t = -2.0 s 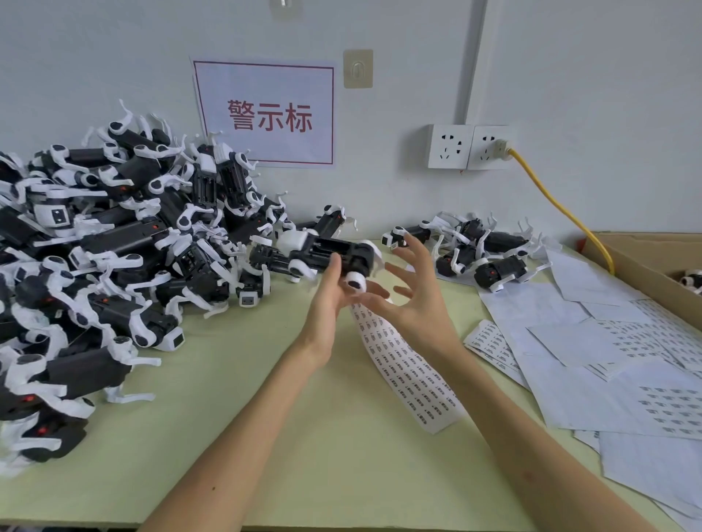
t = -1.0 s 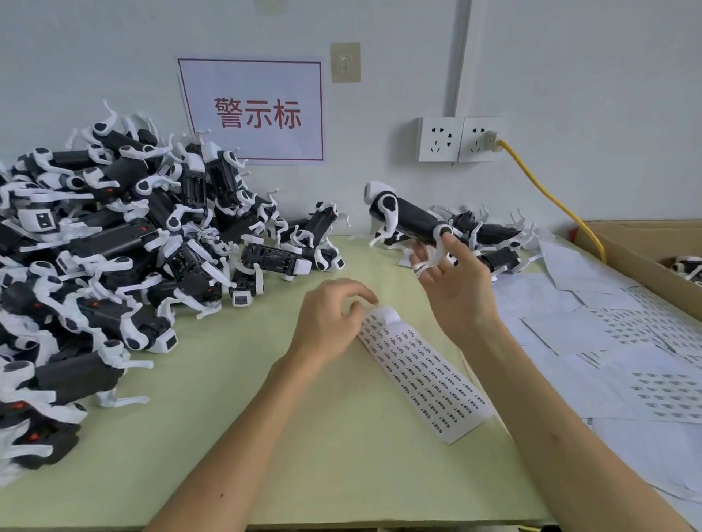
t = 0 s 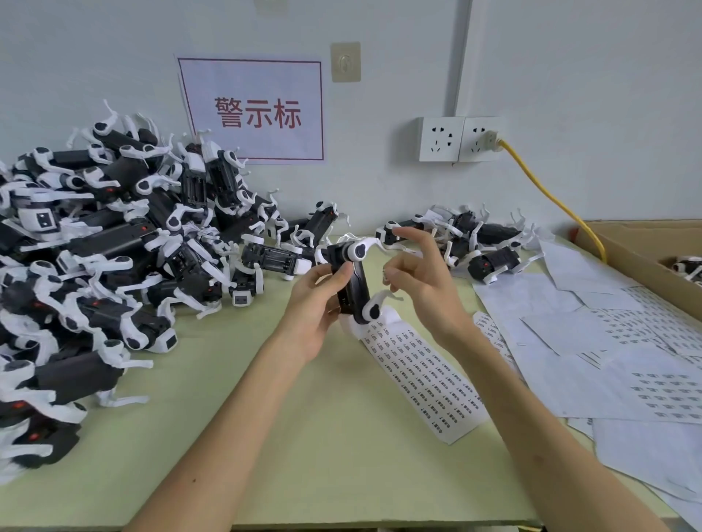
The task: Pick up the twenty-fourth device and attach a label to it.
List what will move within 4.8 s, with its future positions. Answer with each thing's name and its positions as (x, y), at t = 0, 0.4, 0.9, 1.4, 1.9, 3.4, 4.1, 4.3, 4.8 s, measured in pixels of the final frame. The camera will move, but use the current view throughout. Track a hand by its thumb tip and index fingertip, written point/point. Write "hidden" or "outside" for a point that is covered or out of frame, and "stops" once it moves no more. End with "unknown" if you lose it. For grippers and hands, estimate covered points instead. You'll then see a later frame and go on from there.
black and white robot dog toy: (352, 285) (362, 290) (367, 291) (366, 288) (365, 287) (363, 287) (362, 287) (365, 285) (361, 278)
left hand: (353, 268)/(350, 270) (365, 277)/(344, 281) (371, 296)/(352, 277) (372, 298)/(347, 281) (373, 299)/(347, 279) (372, 298)/(343, 280) (375, 298)/(344, 279) (373, 290)/(350, 276) (359, 278)/(350, 265)
right hand: (390, 274)/(391, 234) (381, 272)/(397, 221) (383, 269)/(399, 224) (392, 270)/(395, 232) (390, 272)/(394, 233) (387, 275)/(392, 242) (384, 272)/(391, 249) (387, 263)/(390, 245) (378, 262)/(380, 273)

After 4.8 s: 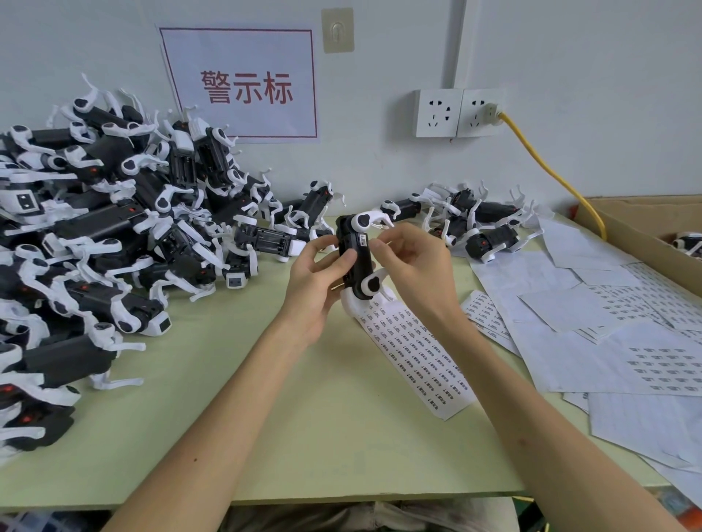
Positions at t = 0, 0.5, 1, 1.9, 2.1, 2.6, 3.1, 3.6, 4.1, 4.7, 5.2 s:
black and white robot dog toy: (356, 257) (355, 262) (355, 262) (350, 255) (354, 257) (357, 260) (357, 261) (356, 262) (359, 263) (357, 267) (346, 275)
left hand: (354, 257)/(344, 244) (365, 266)/(340, 244) (362, 266)/(339, 243) (356, 262)/(332, 244) (357, 264)/(337, 245) (360, 266)/(340, 245) (360, 268)/(340, 247) (364, 268)/(339, 248) (363, 266)/(345, 245) (360, 265)/(346, 245) (358, 252)/(342, 247)
right hand: (373, 240)/(375, 250) (371, 248)/(371, 255) (373, 251)/(371, 262) (371, 239)/(370, 252) (372, 241)/(367, 256) (373, 244)/(369, 255) (373, 242)/(370, 257) (371, 244)/(389, 264) (368, 248)/(373, 257) (370, 256)/(371, 255) (355, 267)/(361, 262)

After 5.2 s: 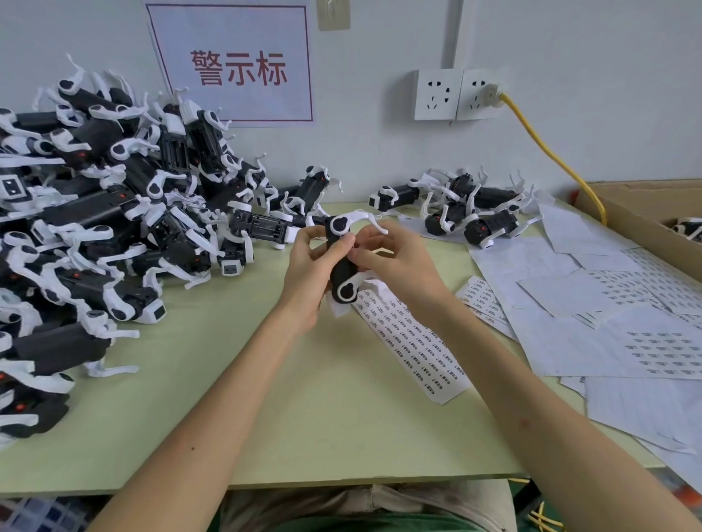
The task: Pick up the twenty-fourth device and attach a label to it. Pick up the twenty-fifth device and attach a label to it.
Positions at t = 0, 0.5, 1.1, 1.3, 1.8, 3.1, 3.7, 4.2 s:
black and white robot dog toy: (342, 261) (342, 262) (344, 261) (359, 264) (370, 286) hidden hidden hidden
black and white robot dog toy: (261, 227) (261, 227) (261, 227) (261, 227) (261, 227) (254, 224) (296, 193) (357, 233)
left hand: (354, 238)/(338, 232) (340, 239)/(354, 225) (350, 251)/(346, 225) (365, 253)/(372, 233) (329, 241)/(348, 252) (270, 262)/(278, 256) (290, 255)/(303, 250) (339, 235)/(366, 244)
right hand: (351, 253)/(358, 247) (362, 256)/(360, 254) (399, 244)/(388, 229) (401, 217)/(388, 216) (389, 246)/(378, 274) (276, 245)/(276, 209) (306, 197)/(299, 211) (367, 238)/(363, 247)

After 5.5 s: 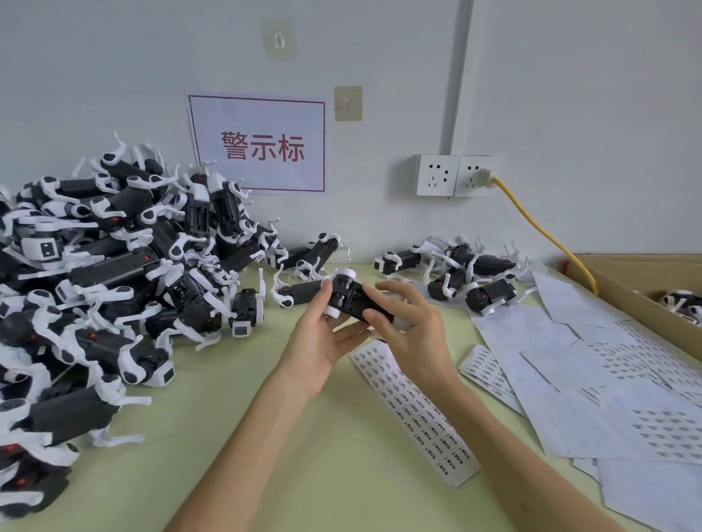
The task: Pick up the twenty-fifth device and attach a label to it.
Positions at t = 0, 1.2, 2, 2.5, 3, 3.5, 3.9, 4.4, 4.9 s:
black and white robot dog toy: (360, 303) (385, 320) (324, 302) (319, 303) (330, 302) (346, 307) (335, 303) (347, 306) (357, 311)
white sheet of small labels: (417, 411) (417, 411) (427, 414) (428, 410) (418, 371) (415, 368) (406, 367) (410, 371) (401, 346)
left hand: (334, 280)/(359, 286) (371, 304)/(396, 324) (329, 288)/(344, 298) (323, 280)/(346, 291) (344, 285)/(364, 298) (361, 295)/(382, 303) (349, 289)/(373, 294) (362, 300)/(385, 296) (385, 308)/(398, 305)
right hand: (366, 310)/(365, 286) (395, 282)/(391, 281) (371, 363)/(373, 324) (375, 366)/(388, 338) (410, 303)/(393, 294) (402, 295)/(399, 290) (380, 305)/(382, 292) (381, 304)/(381, 298) (385, 306)/(388, 305)

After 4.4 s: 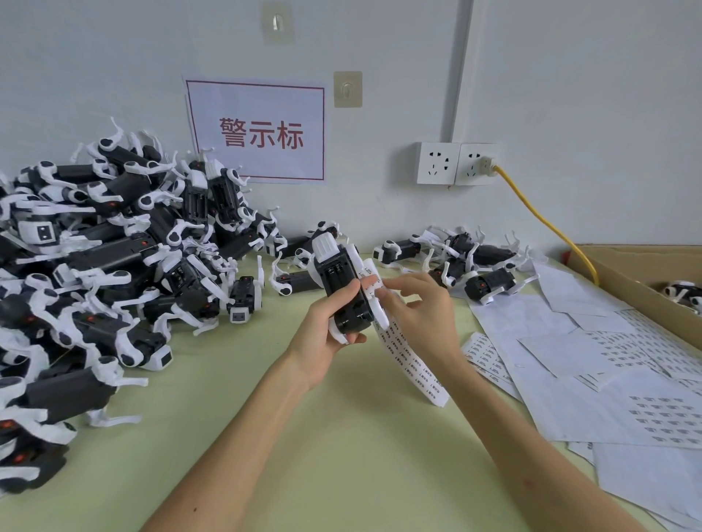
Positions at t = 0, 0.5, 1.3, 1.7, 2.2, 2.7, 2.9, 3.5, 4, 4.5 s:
black and white robot dog toy: (343, 287) (351, 291) (353, 292) (354, 296) (365, 302) (360, 298) (332, 291) (293, 288) (315, 287) (354, 280)
white sheet of small labels: (406, 353) (397, 328) (397, 335) (396, 337) (400, 337) (395, 338) (376, 336) (345, 329) (364, 325) (414, 342)
left hand: (359, 283)/(382, 280) (381, 290)/(396, 288) (375, 296)/(388, 286) (376, 299)/(392, 294) (388, 314)/(395, 307) (383, 301)/(387, 305) (355, 293)/(354, 299) (302, 278)/(313, 289) (314, 275)/(332, 285) (350, 274)/(377, 287)
right hand: (378, 290)/(379, 284) (382, 292)/(385, 290) (383, 292)/(385, 284) (385, 290)/(385, 283) (388, 291)/(394, 295) (385, 287)/(385, 292) (384, 289)/(389, 291) (371, 299)/(374, 294) (372, 298)/(381, 270) (354, 302)/(405, 238)

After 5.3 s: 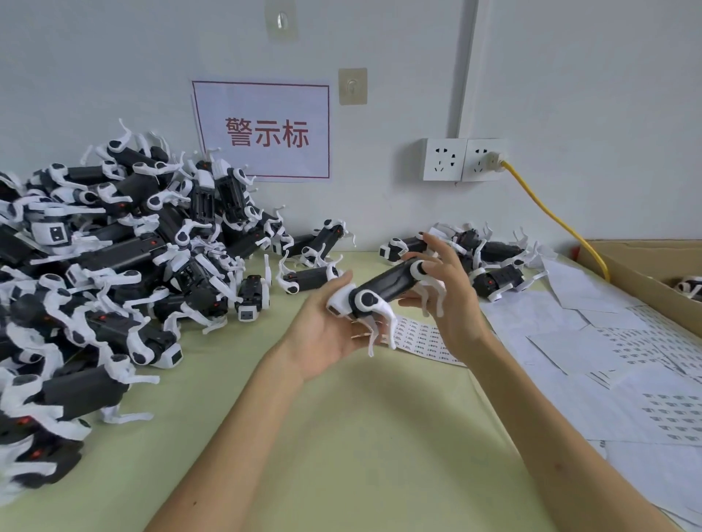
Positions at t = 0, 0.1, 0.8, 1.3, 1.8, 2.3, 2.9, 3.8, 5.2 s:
black and white robot dog toy: (384, 287) (388, 295) (363, 284) (376, 295) (378, 297) (377, 298) (377, 298) (376, 297) (377, 291)
left hand: (358, 278)/(384, 298) (376, 287)/(399, 305) (361, 288)/(376, 282) (376, 295)/(385, 285) (379, 299)/(384, 284) (379, 302)/(379, 282) (379, 303)/(379, 281) (378, 305)/(377, 282) (378, 294)/(387, 276)
right hand: (422, 269)/(417, 236) (419, 268)/(418, 235) (409, 276)/(417, 240) (401, 275)/(414, 241) (400, 278)/(407, 247) (399, 278)/(405, 254) (399, 277)/(406, 253) (397, 279)/(405, 256) (392, 269)/(398, 293)

